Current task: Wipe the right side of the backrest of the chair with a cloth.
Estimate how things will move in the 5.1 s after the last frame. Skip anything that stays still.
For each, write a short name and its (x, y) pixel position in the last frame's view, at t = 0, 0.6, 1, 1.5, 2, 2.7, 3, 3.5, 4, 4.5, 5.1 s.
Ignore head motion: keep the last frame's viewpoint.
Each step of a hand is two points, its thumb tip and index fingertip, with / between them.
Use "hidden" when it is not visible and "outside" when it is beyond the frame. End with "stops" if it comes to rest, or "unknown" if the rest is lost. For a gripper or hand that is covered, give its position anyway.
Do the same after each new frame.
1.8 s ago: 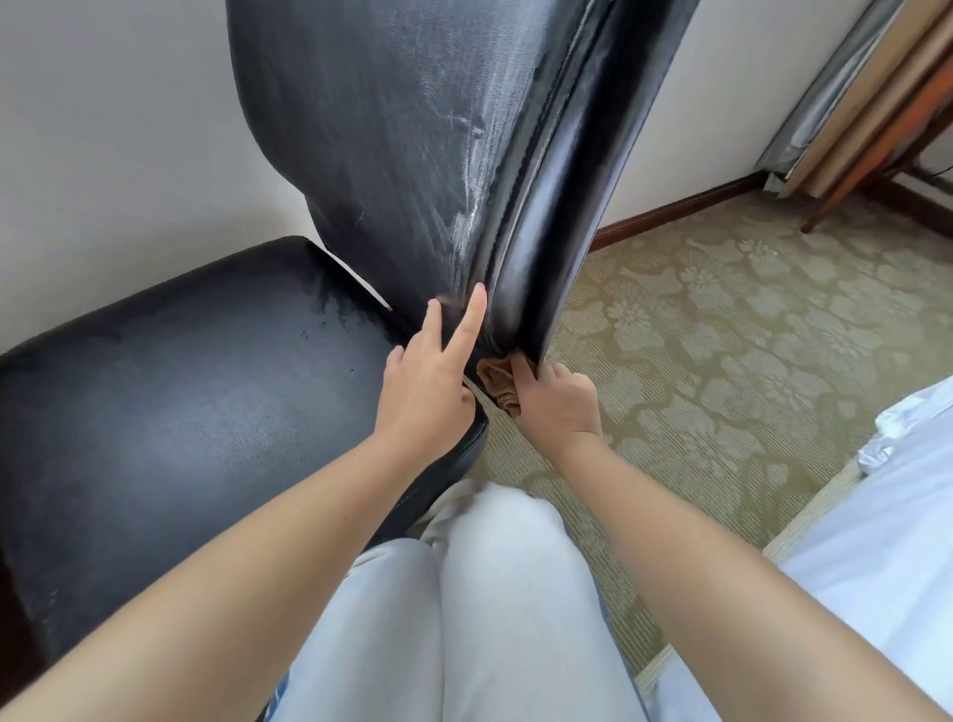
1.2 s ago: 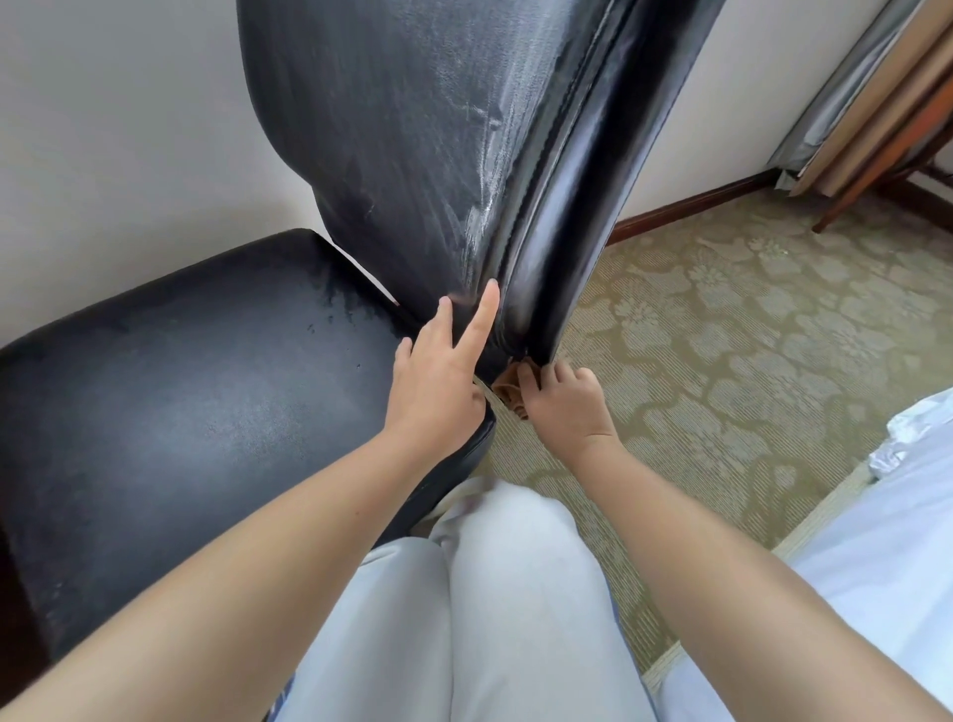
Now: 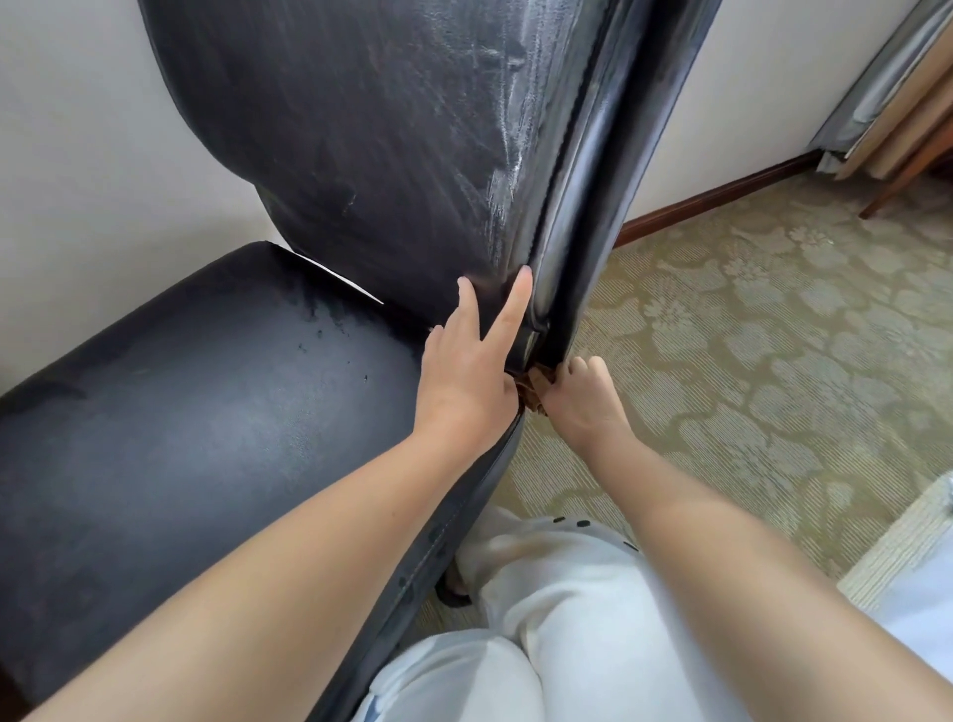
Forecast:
small brown cloth: (530, 390) (537, 405) (525, 371) (522, 388) (517, 386) (532, 400) (535, 421) (538, 417) (543, 419) (529, 416) (509, 396)
left hand: (485, 371)/(516, 261) (483, 382)/(517, 274) (474, 387)/(524, 280) (446, 379)/(512, 284) (450, 389)/(517, 301) (448, 406)/(505, 324) (453, 427)/(459, 355) (495, 499)/(470, 414) (488, 513)/(471, 417) (489, 520)/(477, 419) (490, 520)/(479, 419)
right hand: (560, 386)/(540, 359) (565, 403)/(535, 369) (570, 404)/(552, 356) (553, 392)/(533, 347) (543, 380)/(535, 353) (553, 405)/(526, 359) (541, 427)/(535, 404) (560, 420)/(524, 380) (594, 453)/(563, 419) (548, 419)/(526, 387) (550, 434)/(522, 390)

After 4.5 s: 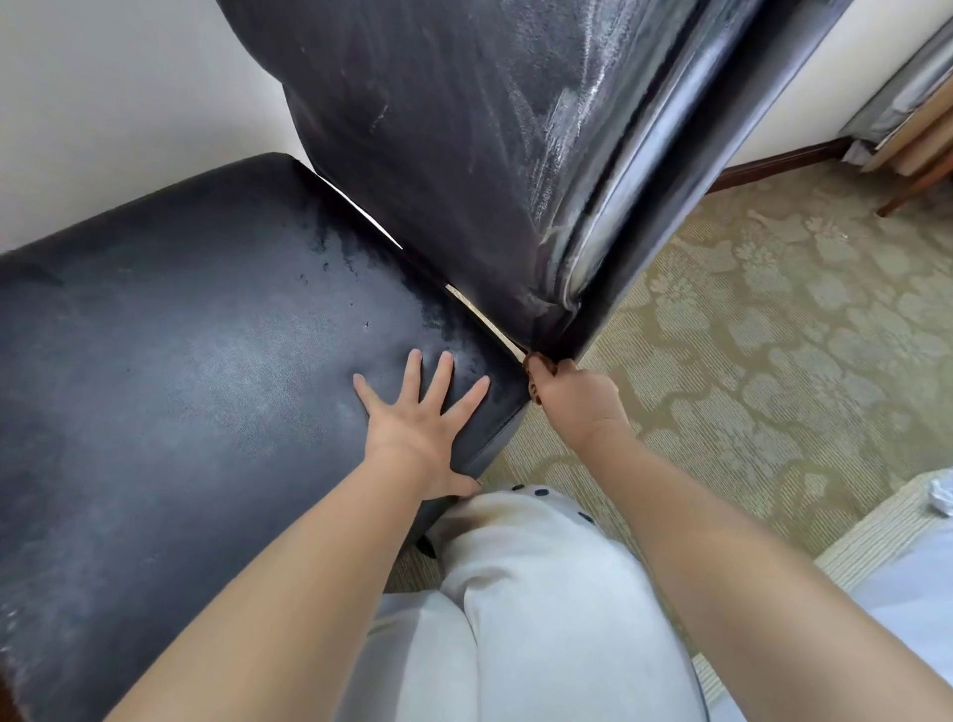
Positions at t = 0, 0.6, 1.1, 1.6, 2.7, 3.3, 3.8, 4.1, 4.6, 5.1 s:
small brown cloth: (536, 375) (518, 351) (531, 378) (578, 326) (553, 327) (566, 329) (537, 348) (556, 384) (536, 358) (542, 371)
left hand: (486, 477)/(483, 371) (486, 477)/(484, 372) (467, 490)/(480, 384) (444, 523)/(465, 410) (447, 495)/(470, 403) (444, 493)/(470, 403) (445, 488)/(473, 399) (445, 492)/(475, 400) (445, 501)/(479, 404) (443, 491)/(474, 401)
right hand: (556, 380)/(536, 344) (557, 396)/(533, 346) (553, 382)/(547, 378) (609, 370)/(598, 304) (582, 336)/(585, 286) (617, 390)/(599, 332) (575, 365)/(568, 337) (592, 383)/(578, 370) (569, 369)/(545, 324) (562, 380)/(548, 346)

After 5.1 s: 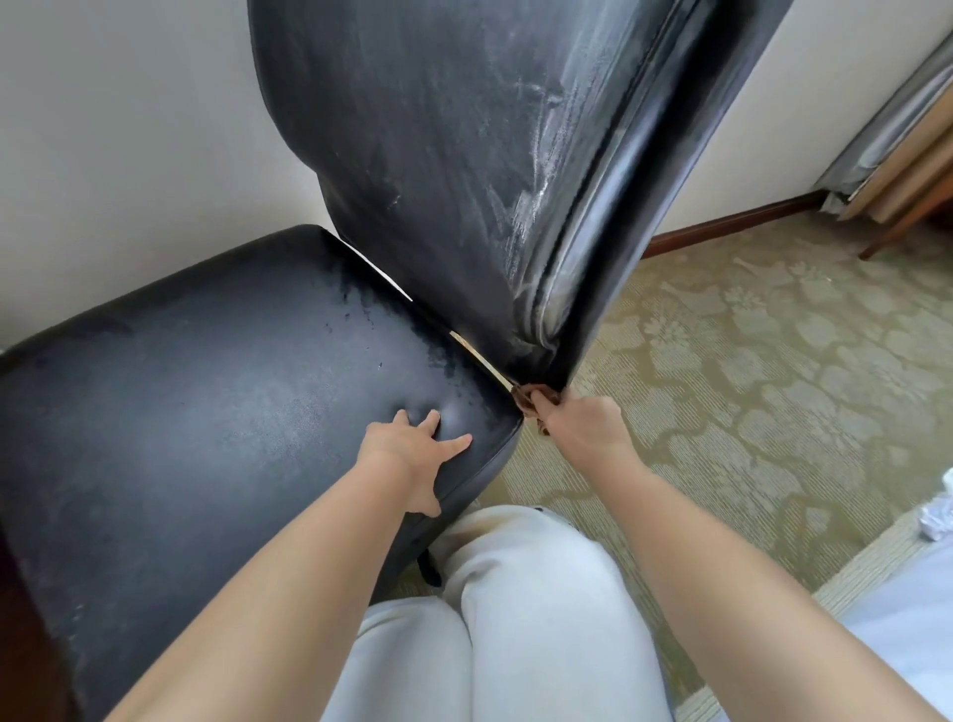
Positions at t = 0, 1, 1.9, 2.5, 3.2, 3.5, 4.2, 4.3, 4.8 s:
small brown cloth: (532, 402) (659, 86) outside outside outside outside outside outside outside
left hand: (445, 507)/(472, 428) (544, 329)/(522, 217) (636, 134)/(598, 80) (707, 35)/outside (728, 36)/outside (756, 87)/outside (821, 26)/outside outside outside
right hand: (548, 409)/(537, 380) (708, 202)/(723, 85) outside outside outside outside outside outside outside

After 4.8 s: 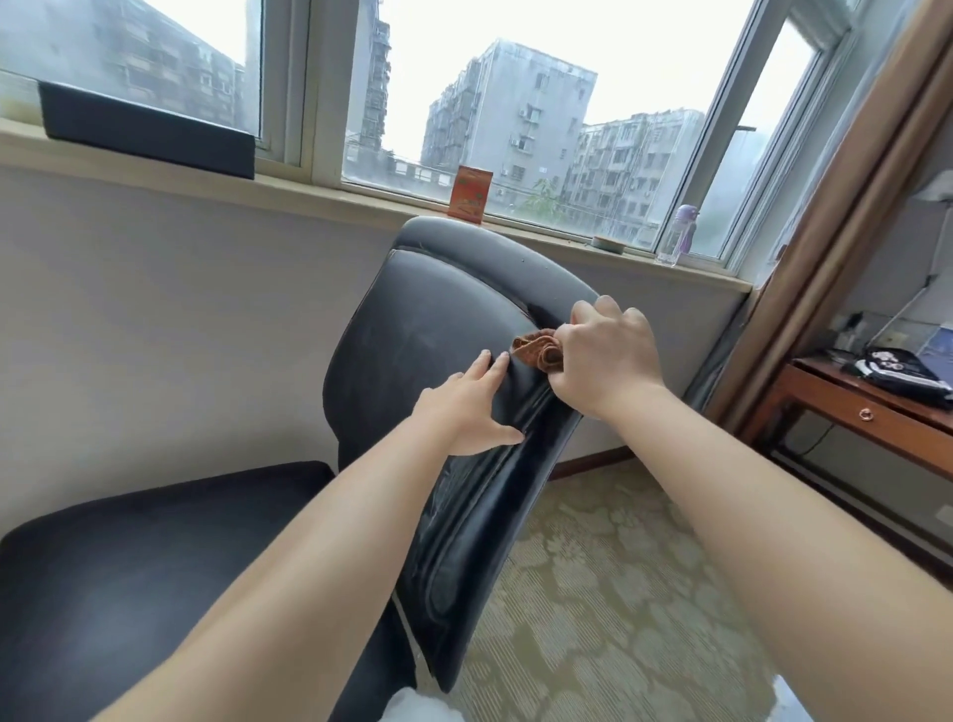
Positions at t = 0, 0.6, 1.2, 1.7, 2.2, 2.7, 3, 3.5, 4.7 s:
small brown cloth: (538, 350) (500, 310) (524, 336) (481, 302) (505, 324) (487, 303) (506, 316) (496, 310) (521, 324)
left hand: (521, 433)/(507, 347) (515, 418)/(505, 337) (527, 427)/(500, 334) (535, 411)/(500, 321) (528, 432)/(475, 348) (516, 419)/(469, 339) (521, 430)/(471, 344) (509, 425)/(473, 342) (492, 444)/(483, 349)
right hand: (551, 352)/(561, 342) (519, 302)/(519, 299) (546, 334)/(546, 323) (500, 292)/(500, 285) (496, 337)/(526, 315) (499, 310)/(508, 292) (534, 340)/(535, 319) (516, 321)/(522, 297) (546, 341)/(549, 321)

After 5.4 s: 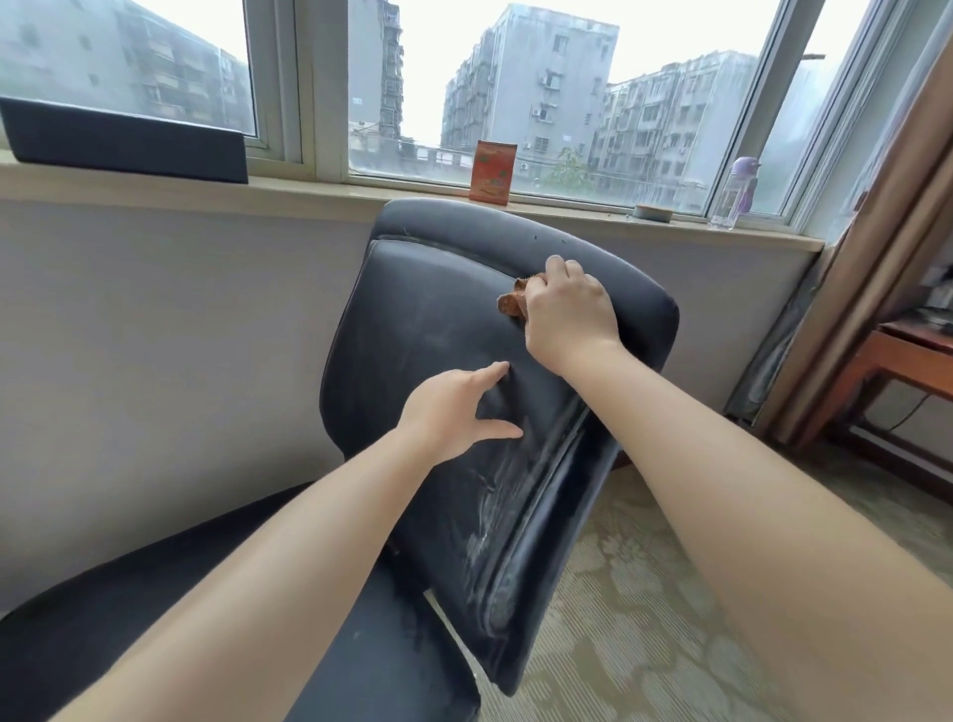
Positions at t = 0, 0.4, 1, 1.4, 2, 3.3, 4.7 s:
small brown cloth: (514, 301) (560, 341) (517, 448) (506, 463) (480, 531) (508, 502) (531, 316)
left hand: (521, 423)/(504, 351) (516, 445)/(499, 372) (435, 519)/(480, 440) (434, 527)/(477, 443) (448, 553)/(475, 463) (435, 546)/(472, 457) (563, 445)/(502, 347)
right hand: (541, 303)/(539, 285) (594, 392)/(603, 367) (543, 491)/(547, 468) (547, 498)/(546, 476) (509, 580)/(503, 556) (563, 521)/(544, 508) (538, 357)/(565, 343)

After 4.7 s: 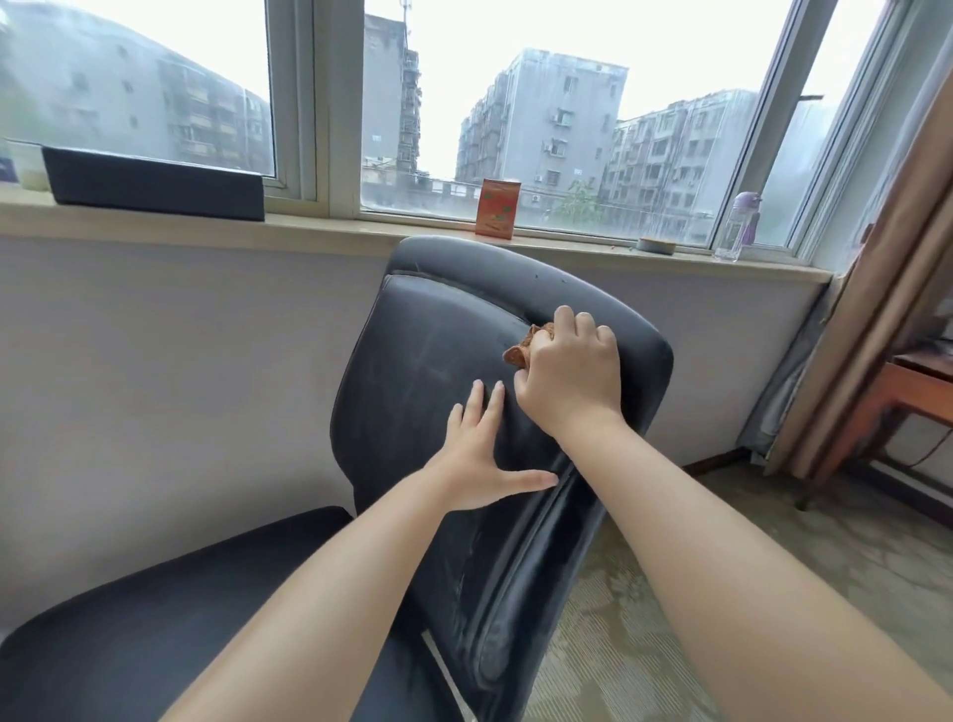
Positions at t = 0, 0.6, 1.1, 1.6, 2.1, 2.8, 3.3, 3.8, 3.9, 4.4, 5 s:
small brown cloth: (524, 348) (523, 348) (482, 322) (531, 354) (511, 338) (493, 324) (530, 347) (492, 325) (483, 320) (487, 321) (540, 360)
left hand: (555, 475)/(497, 378) (543, 447)/(486, 362) (529, 440)/(484, 350) (537, 463)/(485, 373) (534, 447)/(478, 355) (516, 433)/(468, 350) (499, 403)/(477, 376) (475, 378)/(465, 348) (475, 373)/(464, 343) (476, 379)/(469, 351) (516, 412)/(492, 375)
right hand: (531, 388)/(557, 375) (538, 345)/(543, 330) (489, 316)/(499, 305) (525, 360)/(550, 341) (505, 343)/(522, 311) (490, 323)/(512, 299) (526, 360)/(545, 322) (488, 324)/(504, 291) (478, 319)/(494, 288) (481, 322)/(501, 290) (535, 373)/(557, 332)

